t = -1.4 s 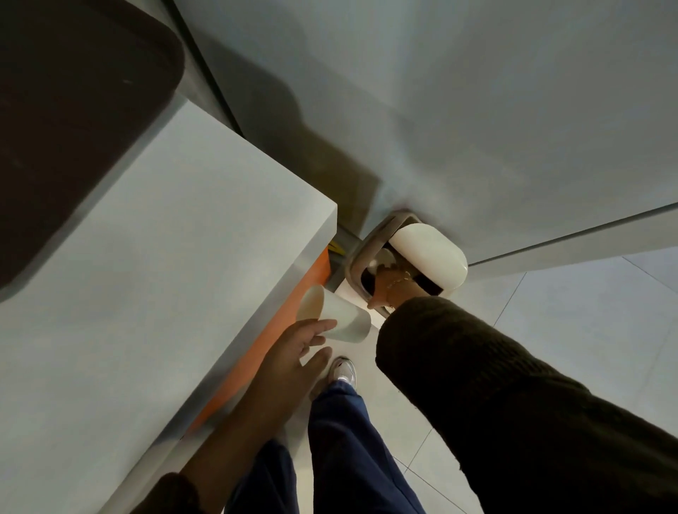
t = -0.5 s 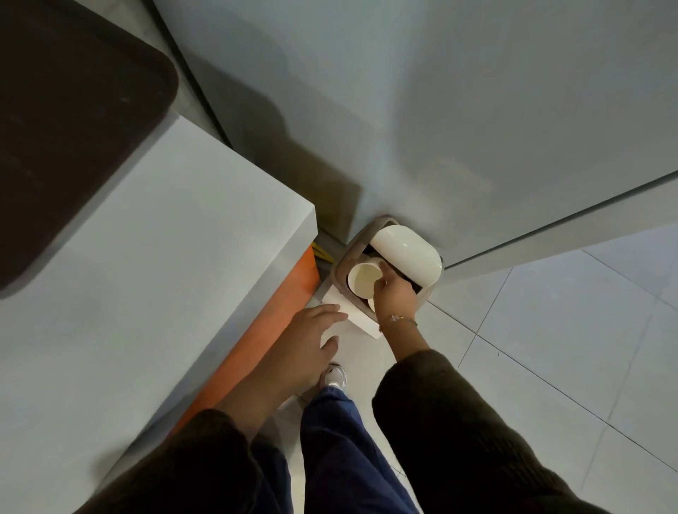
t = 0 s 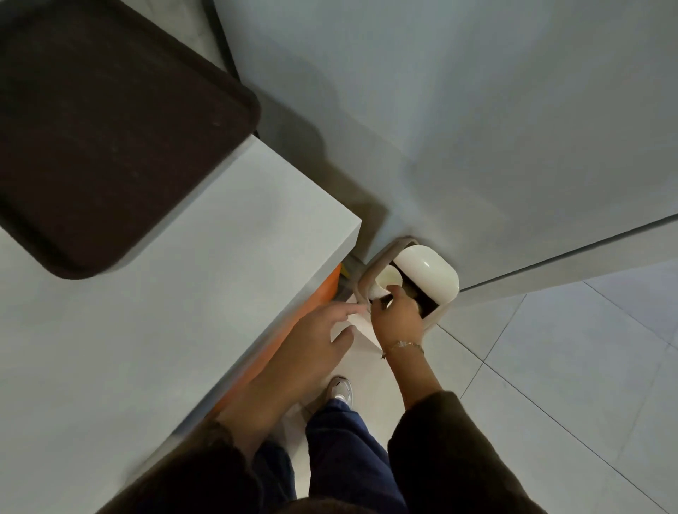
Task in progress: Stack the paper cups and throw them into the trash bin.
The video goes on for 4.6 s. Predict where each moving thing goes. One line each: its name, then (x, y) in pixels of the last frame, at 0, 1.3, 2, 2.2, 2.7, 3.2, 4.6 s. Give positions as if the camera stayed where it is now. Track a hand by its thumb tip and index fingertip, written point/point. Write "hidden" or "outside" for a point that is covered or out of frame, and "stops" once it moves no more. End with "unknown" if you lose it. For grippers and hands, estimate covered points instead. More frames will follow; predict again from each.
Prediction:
left hand: (354, 324)/(370, 302) outside outside outside outside outside outside
right hand: (379, 296)/(385, 287) outside outside outside outside outside outside

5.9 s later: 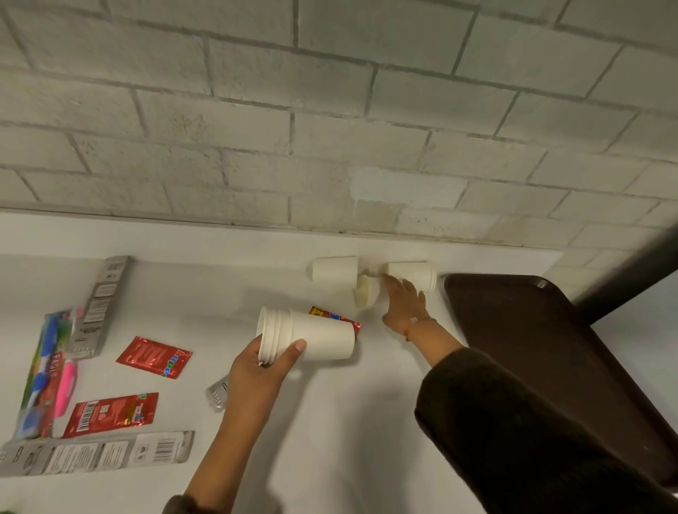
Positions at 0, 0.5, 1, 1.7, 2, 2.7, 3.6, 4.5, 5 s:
white paper cup: (297, 335) (292, 335) (285, 340) (264, 339) (253, 341) (285, 356) outside outside outside
white paper cup: (323, 338) (309, 338) hidden hidden hidden hidden hidden hidden hidden
white paper cup: (370, 291) (346, 341) (314, 344) (291, 343) (282, 345) (316, 360) outside hidden hidden
white paper cup: (411, 276) (411, 276) (406, 275) (384, 274) (360, 269) (409, 333) outside hidden hidden
white paper cup: (335, 270) (335, 270) (335, 270) (335, 270) (335, 270) (387, 354) outside hidden hidden
left hand: (300, 340)/(291, 335) (303, 340)/(292, 340) (297, 345)/(284, 352) (275, 344)/(263, 349) (266, 346)/(257, 350) (295, 354)/(285, 355) outside outside outside
right hand: (393, 316)/(383, 274) (349, 356)/(335, 322) (399, 284)/(412, 272) (393, 275)/(396, 278) (338, 263)/(360, 274) (387, 339)/(407, 330) outside outside outside

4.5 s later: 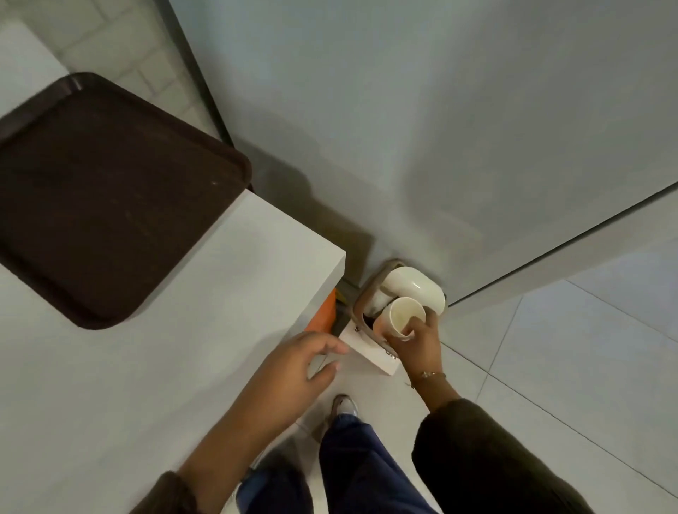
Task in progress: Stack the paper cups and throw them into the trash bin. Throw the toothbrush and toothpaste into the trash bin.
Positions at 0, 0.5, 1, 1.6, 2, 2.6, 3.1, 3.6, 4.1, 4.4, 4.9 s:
white paper cup: (403, 317) (378, 317) (378, 313) stops
left hand: (341, 361)/(355, 349) (328, 367)/(338, 365) (238, 345)/(247, 340) outside outside outside outside outside outside outside outside
right hand: (385, 329)/(402, 318) (372, 335)/(383, 310) (311, 259)/(316, 269) outside outside outside outside outside outside outside outside

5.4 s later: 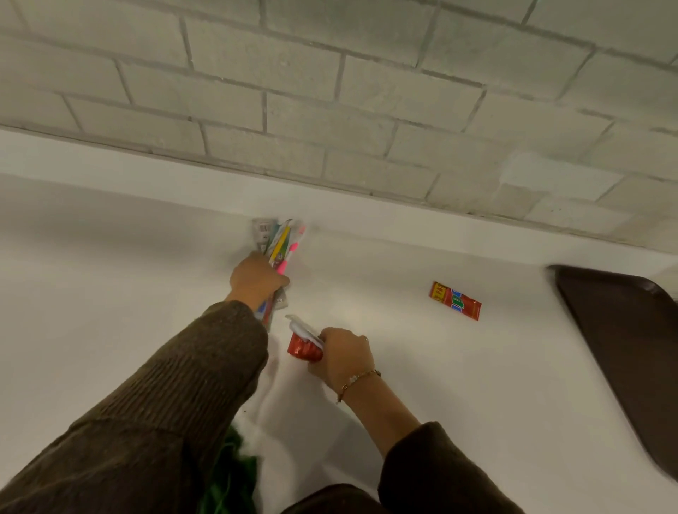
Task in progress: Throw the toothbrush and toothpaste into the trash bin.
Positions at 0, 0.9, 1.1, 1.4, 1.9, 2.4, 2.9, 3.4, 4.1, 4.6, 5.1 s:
packaged green toothbrush: (305, 331) (435, 295) (452, 315) (567, 448) outside outside outside outside outside outside outside
packaged yellow toothbrush: (276, 247) (353, 295) (365, 300) (434, 339) outside outside outside outside outside hidden hidden
packaged blue toothbrush: (271, 278) (363, 324) (383, 336) (472, 392) outside outside outside outside outside hidden hidden
pink toothbrush: (287, 258) (382, 298) (401, 306) (490, 359) outside outside outside outside hidden hidden hidden
grey toothbrush package: (267, 249) (374, 304) (395, 316) (476, 408) outside hidden hidden hidden hidden hidden hidden
small red toothpaste sachet: (305, 346) (437, 308) (445, 327) (549, 404) outside outside outside outside outside outside outside
long red toothpaste sachet: (303, 352) (439, 311) (447, 331) (548, 425) outside outside outside outside outside outside hidden
red and yellow toothpaste sachet: (454, 300) (503, 362) (517, 379) (541, 410) outside outside outside outside outside outside hidden
left hand: (289, 282)/(271, 273) (387, 326)/(373, 302) (411, 341)/(399, 316) (511, 402)/(502, 388) outside outside outside outside outside outside outside
right hand: (315, 353)/(320, 348) (447, 319)/(454, 314) (450, 333)/(458, 339) (567, 408)/(558, 403) outside outside outside outside outside outside outside

